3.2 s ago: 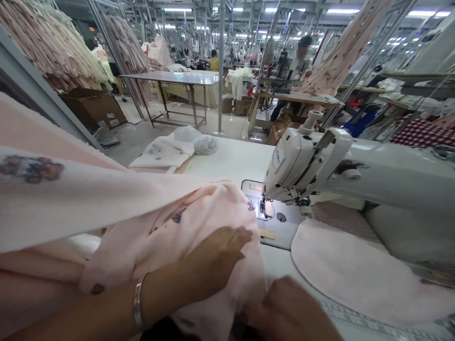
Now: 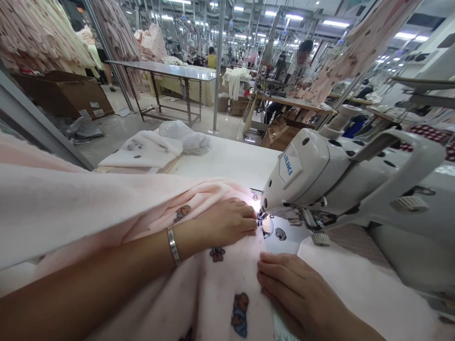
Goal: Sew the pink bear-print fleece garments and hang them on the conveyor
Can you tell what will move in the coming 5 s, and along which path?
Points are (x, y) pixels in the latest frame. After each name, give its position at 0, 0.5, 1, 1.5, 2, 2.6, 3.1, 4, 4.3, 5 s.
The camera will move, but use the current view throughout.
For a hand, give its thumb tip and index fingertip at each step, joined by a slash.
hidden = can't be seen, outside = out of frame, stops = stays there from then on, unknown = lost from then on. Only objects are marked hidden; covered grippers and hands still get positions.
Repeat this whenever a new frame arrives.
pink bear-print fleece garment: (160, 223) (163, 218) (159, 215) (161, 194) (154, 218) (154, 214) (155, 212) (161, 207) (162, 206) (164, 206)
left hand: (256, 230)/(255, 232) (257, 220)/(248, 224) (247, 212)/(251, 213) (256, 187)/(258, 181) (249, 257)/(243, 263) (254, 274)/(242, 270) (251, 245)/(254, 226) (256, 236)/(259, 220) (256, 234)/(254, 232) (256, 233)/(250, 242)
right hand: (270, 285)/(256, 277) (272, 272)/(256, 261) (266, 262)/(269, 263) (283, 233)/(274, 228) (266, 274)/(253, 271) (258, 274)/(251, 274) (263, 265)/(256, 256) (263, 255)/(261, 252) (265, 257)/(259, 250) (276, 238)/(270, 225)

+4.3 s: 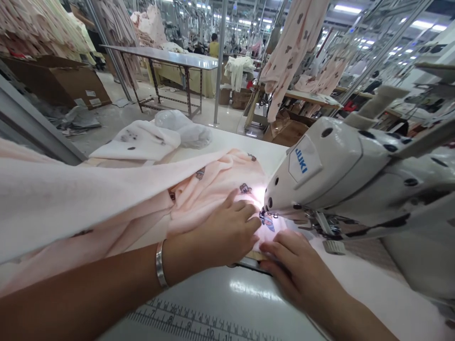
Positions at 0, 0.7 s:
left hand: (257, 236)/(255, 233) (257, 235)/(250, 244)
right hand: (266, 261)/(260, 253) (279, 240)/(272, 225)

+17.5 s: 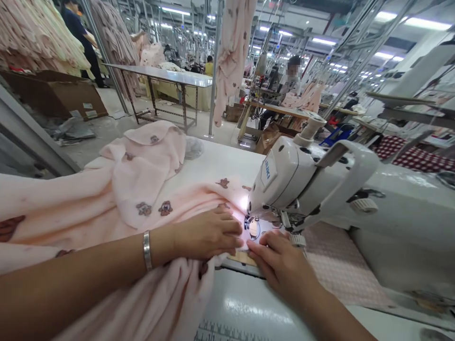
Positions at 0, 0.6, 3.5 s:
pink bear-print fleece garment: (146, 220) (137, 215) hidden
left hand: (237, 252)/(242, 246) (238, 233)/(240, 234) (231, 102)/(226, 112)
right hand: (255, 250)/(247, 243) (255, 250)/(247, 242) outside/(289, 326)

